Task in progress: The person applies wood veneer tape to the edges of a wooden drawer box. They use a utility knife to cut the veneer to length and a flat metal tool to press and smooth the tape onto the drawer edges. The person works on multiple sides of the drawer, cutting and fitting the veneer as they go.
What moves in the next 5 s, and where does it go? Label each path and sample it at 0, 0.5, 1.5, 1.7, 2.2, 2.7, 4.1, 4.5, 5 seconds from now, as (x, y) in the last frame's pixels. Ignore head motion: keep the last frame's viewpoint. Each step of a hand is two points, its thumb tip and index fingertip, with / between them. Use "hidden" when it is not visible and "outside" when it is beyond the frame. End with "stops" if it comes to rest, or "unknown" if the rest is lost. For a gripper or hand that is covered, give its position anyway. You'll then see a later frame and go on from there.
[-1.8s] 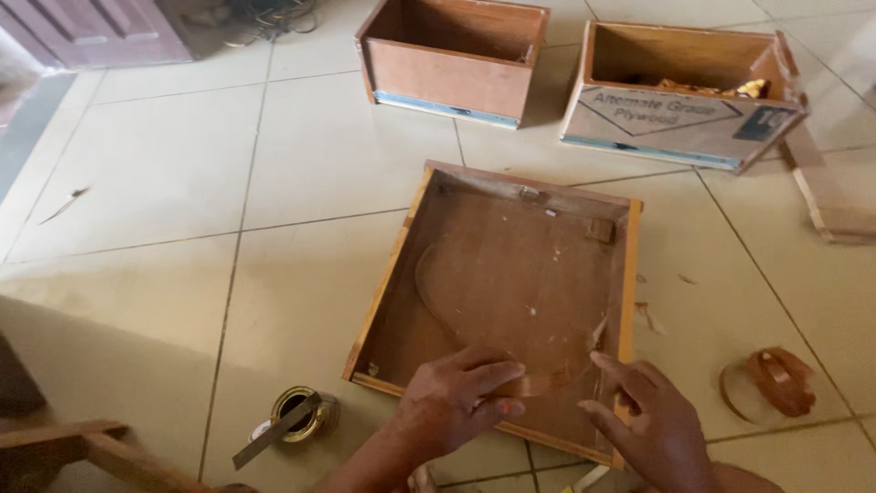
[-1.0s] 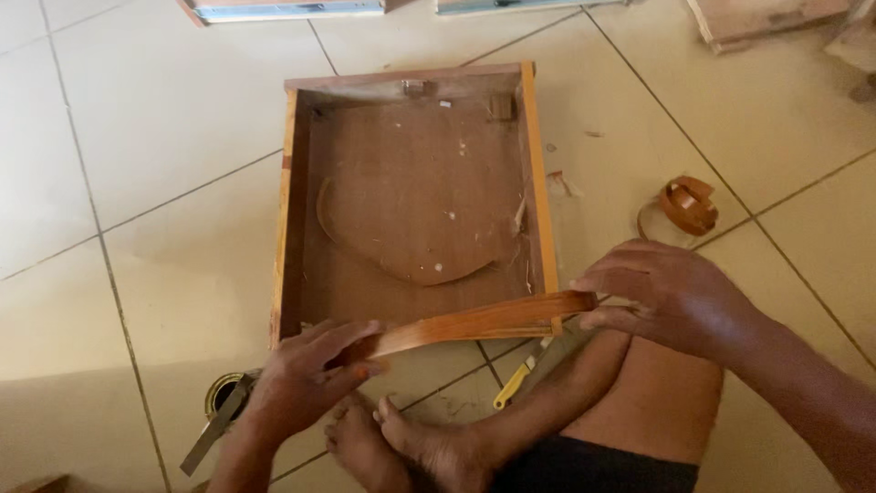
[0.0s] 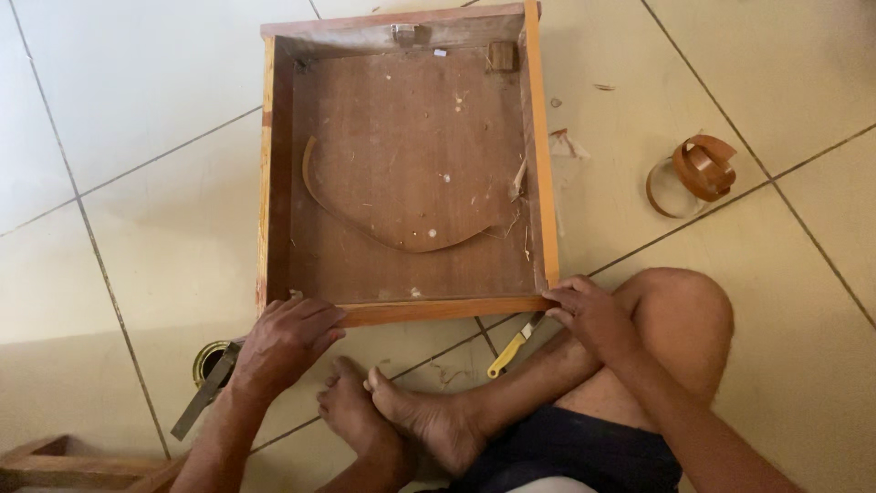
left hand: (338, 336)/(335, 315) (337, 327)/(335, 309) (327, 311)/(333, 303) (329, 311)/(334, 304) (334, 313)/(339, 306) (337, 320)/(344, 310) (278, 315)/(287, 305) (275, 326)/(277, 298) (280, 318)/(245, 292)
right hand: (549, 313)/(545, 290) (544, 312)/(543, 291) (541, 312)/(537, 289) (542, 311)/(539, 288) (543, 319)/(539, 295) (559, 326)/(555, 304) (468, 380)/(463, 353) (394, 422)/(390, 393) (393, 423)/(390, 392)

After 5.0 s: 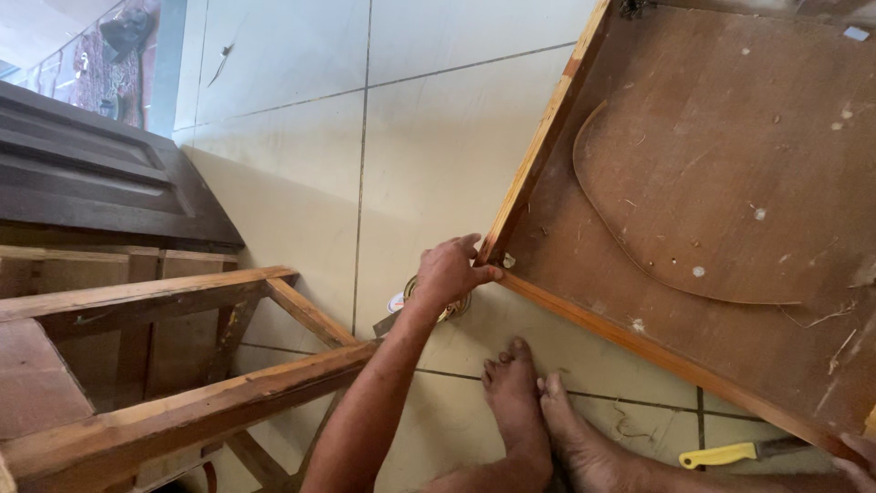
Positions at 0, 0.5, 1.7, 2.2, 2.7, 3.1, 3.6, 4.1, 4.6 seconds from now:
orange-brown wood veneer strip: (654, 352) (654, 351) (627, 367) (602, 346) (585, 331) (585, 331) (585, 332) (541, 314) (589, 347)
left hand: (498, 276)/(476, 236) (463, 237)/(460, 218) (489, 293)/(469, 284) (473, 291)/(478, 285) (464, 296)/(480, 280) (461, 298)/(480, 286) (461, 299)/(479, 288) (462, 298)/(484, 285) (463, 287)/(465, 284)
right hand: (556, 431)/(563, 397) (560, 431)/(569, 395) (499, 311)/(501, 280) (497, 304)/(499, 282) (497, 301)/(498, 278) (497, 302)/(497, 279) (504, 313)/(504, 289) (464, 316)/(467, 283) (491, 308)/(492, 283)

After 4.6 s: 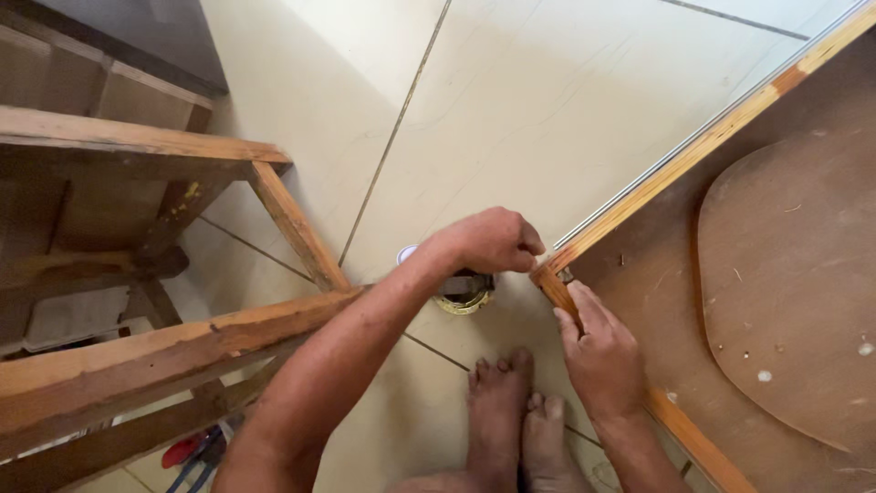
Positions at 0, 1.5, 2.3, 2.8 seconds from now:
orange-brown wood veneer strip: (675, 422) (675, 423) (676, 423) (698, 430)
left hand: (524, 263)/(524, 258) (544, 275)/(535, 272) (549, 275)/(548, 262) (609, 356)/(627, 345)
right hand: (559, 312)/(574, 284) (562, 313)/(574, 290) (561, 318)/(597, 280) outside/(780, 457)

